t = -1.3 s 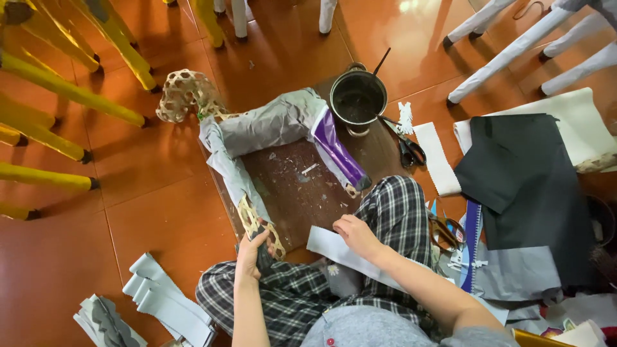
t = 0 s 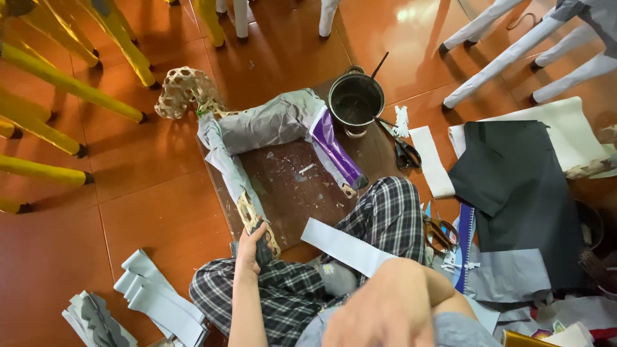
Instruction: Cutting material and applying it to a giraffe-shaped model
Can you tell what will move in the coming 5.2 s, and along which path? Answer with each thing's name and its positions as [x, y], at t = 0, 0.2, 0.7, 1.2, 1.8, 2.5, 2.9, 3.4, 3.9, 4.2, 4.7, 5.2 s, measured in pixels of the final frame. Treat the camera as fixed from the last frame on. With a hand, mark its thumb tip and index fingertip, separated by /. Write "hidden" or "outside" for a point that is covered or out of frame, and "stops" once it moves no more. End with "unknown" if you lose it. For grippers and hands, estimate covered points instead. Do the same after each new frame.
purple paper strip with white back: [355, 251] [355, 251] [378, 263] [388, 264] [378, 144] [407, 168] [371, 153] [340, 188] [300, 217] [297, 219] [312, 209] [319, 205]
paper-covered woven giraffe model: [268, 128] [268, 128] [267, 126] [267, 124] [267, 121] [266, 124] [263, 124] [257, 132] [235, 148] [244, 142] [258, 135] [262, 135]
left hand: [265, 223]/[260, 218] [266, 223]/[261, 218] [271, 225]/[263, 221] [272, 225]/[264, 217] [272, 224]/[267, 216] [272, 226]/[266, 221] [270, 226]/[264, 221] [265, 220]/[261, 217] [220, 257]/[237, 250] [241, 247]/[245, 248] [247, 246]/[252, 249] [256, 244]/[256, 234]
right hand: [387, 344]/[335, 340] [342, 311]/[318, 299] [331, 244]/[333, 232] [328, 231]/[332, 233] [371, 100]/[366, 101] [326, 110]/[336, 113] [351, 115]/[339, 113] [302, 201]/[294, 195] [257, 249]/[243, 242] [261, 261]/[247, 248] [277, 235]/[284, 232] [273, 236]/[282, 242]

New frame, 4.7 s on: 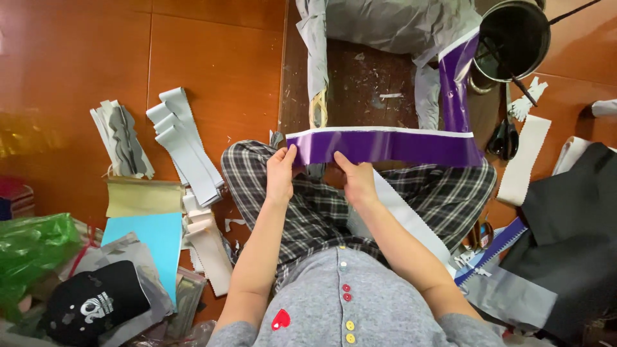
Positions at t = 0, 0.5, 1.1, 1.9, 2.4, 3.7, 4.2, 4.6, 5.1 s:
purple paper strip with white back: [384, 147] [396, 147] [405, 155] [270, 117] [377, 119] [331, 46] [351, 112] [318, 136] [356, 44]
paper-covered woven giraffe model: [376, 24] [383, 26] [390, 20] [382, 23] [377, 22] [381, 22] [381, 24] [391, 26] [403, 14]
left hand: [295, 146]/[298, 151] [310, 151]/[312, 141] [344, 157]/[321, 134] [251, 94]/[213, 73] [343, 136]/[326, 111] [370, 81]/[365, 44] [333, 132]/[310, 112] [337, 139]/[310, 106] [325, 57]/[322, 40]
right hand: [332, 152]/[338, 152] [327, 151]/[331, 161] [318, 137]/[316, 144] [308, 128]/[316, 120] [326, 136]/[329, 148] [313, 139]/[325, 120] [333, 128]/[329, 138] [302, 108]/[305, 113] [308, 111]/[321, 85]

